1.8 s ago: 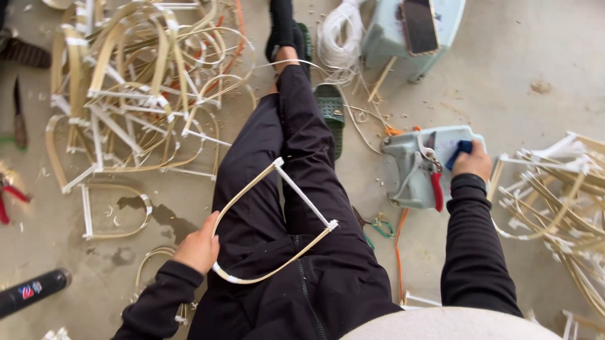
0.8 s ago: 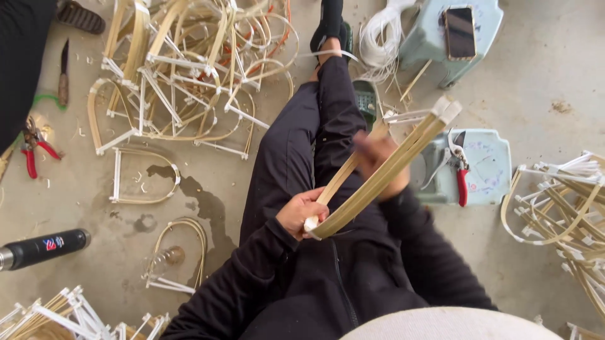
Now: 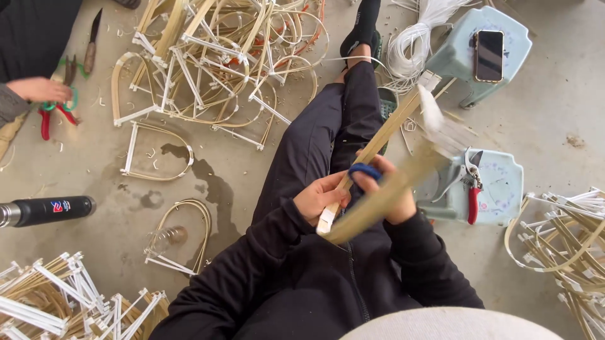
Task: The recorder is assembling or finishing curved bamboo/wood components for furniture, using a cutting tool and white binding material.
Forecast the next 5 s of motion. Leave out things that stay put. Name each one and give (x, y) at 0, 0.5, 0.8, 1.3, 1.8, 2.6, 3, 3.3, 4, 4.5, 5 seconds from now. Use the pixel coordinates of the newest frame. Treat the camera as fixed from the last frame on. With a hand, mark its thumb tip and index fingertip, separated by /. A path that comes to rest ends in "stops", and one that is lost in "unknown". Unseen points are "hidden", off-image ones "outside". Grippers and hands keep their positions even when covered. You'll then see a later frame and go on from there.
U-shaped bamboo frame with white crossbar: (392, 165) (397, 155) (395, 161) (383, 171) (373, 145) (394, 183) (356, 185) (350, 216) (358, 141) (413, 197) (368, 148)
blue cloth: (365, 173) (385, 143) (401, 138) (411, 135) (368, 181) (364, 164) (360, 169) (358, 173) (355, 184) (403, 164) (403, 183)
left hand: (343, 192)/(354, 176) (339, 197)/(352, 179) (339, 199)/(352, 186) (339, 212)/(351, 204) (344, 202)/(350, 195) (348, 197)/(354, 177) (346, 192)/(355, 178) (346, 197)/(352, 190) (333, 148)/(334, 137) (348, 214)/(361, 207) (341, 194)/(354, 180)
right hand: (360, 174)/(364, 154) (365, 152)/(382, 134) (377, 149)/(393, 129) (394, 139)/(394, 136) (358, 171)/(356, 170) (355, 166)/(366, 162) (361, 171)/(367, 154) (350, 178)/(357, 159) (354, 191)/(372, 161) (394, 156)/(389, 149) (407, 175)/(397, 155)

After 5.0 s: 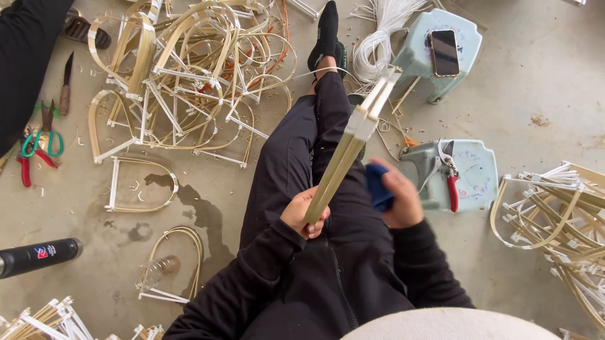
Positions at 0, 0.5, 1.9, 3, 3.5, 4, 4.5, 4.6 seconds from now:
U-shaped bamboo frame with white crossbar: (345, 156) (360, 172) (337, 148) (355, 193) (355, 210) (354, 215) (339, 184) (334, 187)
blue cloth: (378, 185) (353, 164) (488, 182) (488, 182) (488, 182) (488, 182) (488, 182) (485, 171)
left hand: (325, 204)/(336, 189) (328, 220)/(339, 208) (333, 199)/(346, 190) (305, 171)/(292, 141) (301, 168)/(300, 145) (307, 165)/(307, 146) (327, 186)/(333, 176) (326, 188)/(333, 177)
right hand: (384, 178)/(373, 160) (350, 169)/(359, 157) (436, 174)/(465, 147) (399, 200)/(393, 187) (388, 248)/(393, 224) (382, 260)/(391, 215) (452, 164)/(451, 152) (481, 168)/(486, 164)

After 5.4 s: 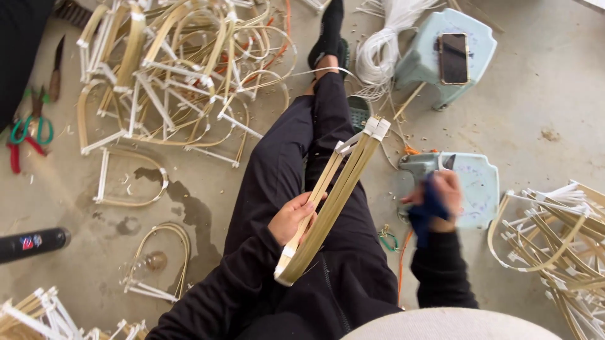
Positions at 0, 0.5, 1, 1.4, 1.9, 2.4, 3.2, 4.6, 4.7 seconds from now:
U-shaped bamboo frame with white crossbar: (329, 198) (307, 197) (316, 198) (317, 198) (301, 191) (280, 184) (340, 207) (319, 170) (291, 146)
blue cloth: (425, 208) (289, 179) (281, 178) (280, 174) (276, 208) (447, 202) (474, 195) stops
left hand: (310, 203)/(323, 196) (290, 212)/(299, 204) (291, 212)/(300, 210) (290, 213)/(298, 210) (289, 210)/(297, 205) (286, 201)/(295, 190) (287, 171)/(279, 142) (262, 186)/(268, 176) (246, 176)/(252, 168)
right hand: (433, 182)/(431, 181) (295, 185)/(290, 168) (292, 191)/(280, 175) (291, 185)/(279, 171) (293, 213)/(281, 193) (443, 192)/(452, 182) (386, 216)/(381, 195) (446, 229)/(463, 192) (452, 230)/(468, 201)

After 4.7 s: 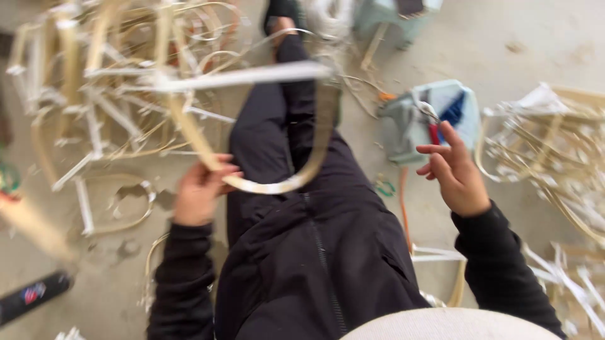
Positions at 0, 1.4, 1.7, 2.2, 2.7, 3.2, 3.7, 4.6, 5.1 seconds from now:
U-shaped bamboo frame with white crossbar: hidden (493, 232) (502, 217) (385, 213) (341, 140) (320, 139) (362, 118) (315, 134) (310, 148)
left hand: (218, 166)/(222, 157) (273, 165)/(259, 143) (333, 193)/(326, 146) (317, 163)/(315, 154) (287, 160)/(294, 147) (278, 155)/(281, 146) (292, 212)/(295, 200) (268, 170)/(275, 160) (267, 178)/(272, 166)
right hand: (436, 161)/(445, 128) (490, 236)/(517, 226) (526, 252)/(515, 208) (452, 233)/(377, 196) (366, 211)/(362, 183) (347, 207)/(344, 180) (388, 160)/(376, 131) (324, 234)/(323, 222) (329, 228)/(324, 201)

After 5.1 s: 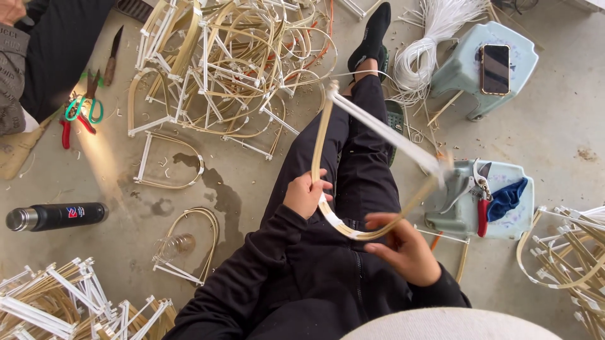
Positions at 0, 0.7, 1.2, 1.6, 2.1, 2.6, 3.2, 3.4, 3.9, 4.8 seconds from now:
U-shaped bamboo frame with white crossbar: (373, 170) (364, 204) (365, 216) (333, 213) (339, 237) (324, 236) (340, 220) (351, 223) (275, 220) (296, 278)
red-handled pruning shears: (480, 194) (480, 194) (480, 194) (480, 194) (480, 194) (480, 194) (480, 194) (477, 205) (463, 200) (408, 239)
left hand: (321, 183)/(327, 175) (323, 166)/(320, 147) (331, 155)/(339, 150) (362, 210)/(372, 186) (371, 245)/(363, 249) (379, 253)/(377, 246) (362, 226)/(380, 200) (349, 176)/(364, 159) (322, 172)/(334, 160) (341, 215)/(356, 192)
right hand: (371, 248)/(374, 221) (386, 241)/(383, 215) (377, 270)/(375, 240) (398, 246)/(400, 219) (400, 251)/(395, 271) (390, 255)/(382, 268) (442, 216)/(442, 211) (483, 218)/(484, 213) (459, 226)/(481, 215) (403, 282)/(398, 261)

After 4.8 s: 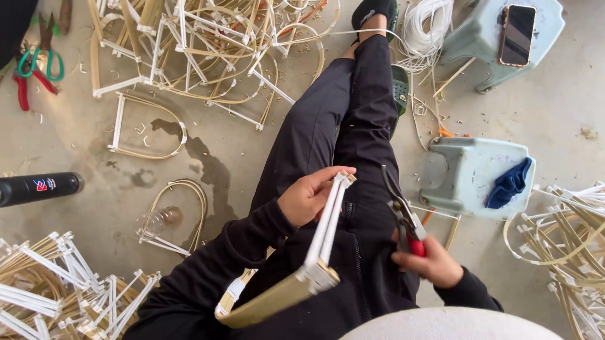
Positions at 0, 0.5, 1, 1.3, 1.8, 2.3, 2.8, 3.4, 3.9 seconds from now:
U-shaped bamboo frame with white crossbar: (288, 260) (303, 276) (304, 281) (302, 266) (304, 225) (321, 245) (313, 263) (304, 245) (359, 151)
red-handled pruning shears: (405, 215) (386, 237) (385, 237) (374, 224) (389, 191) (408, 160) (400, 218) (415, 205) (475, 173)
left hand: (337, 194)/(354, 170) (346, 203)/(357, 194) (350, 211)/(362, 206) (343, 204)/(352, 204) (326, 146)/(334, 135) (308, 166)/(330, 152) (353, 190)/(349, 202) (333, 175)/(343, 168) (318, 102)/(324, 90)
right hand: (396, 258)/(392, 236) (391, 281)/(386, 220) (388, 280)/(385, 223) (375, 258)/(370, 224) (378, 223)/(377, 206) (379, 200)/(375, 168) (403, 247)/(406, 217) (403, 223)/(409, 197) (453, 191)/(485, 186)

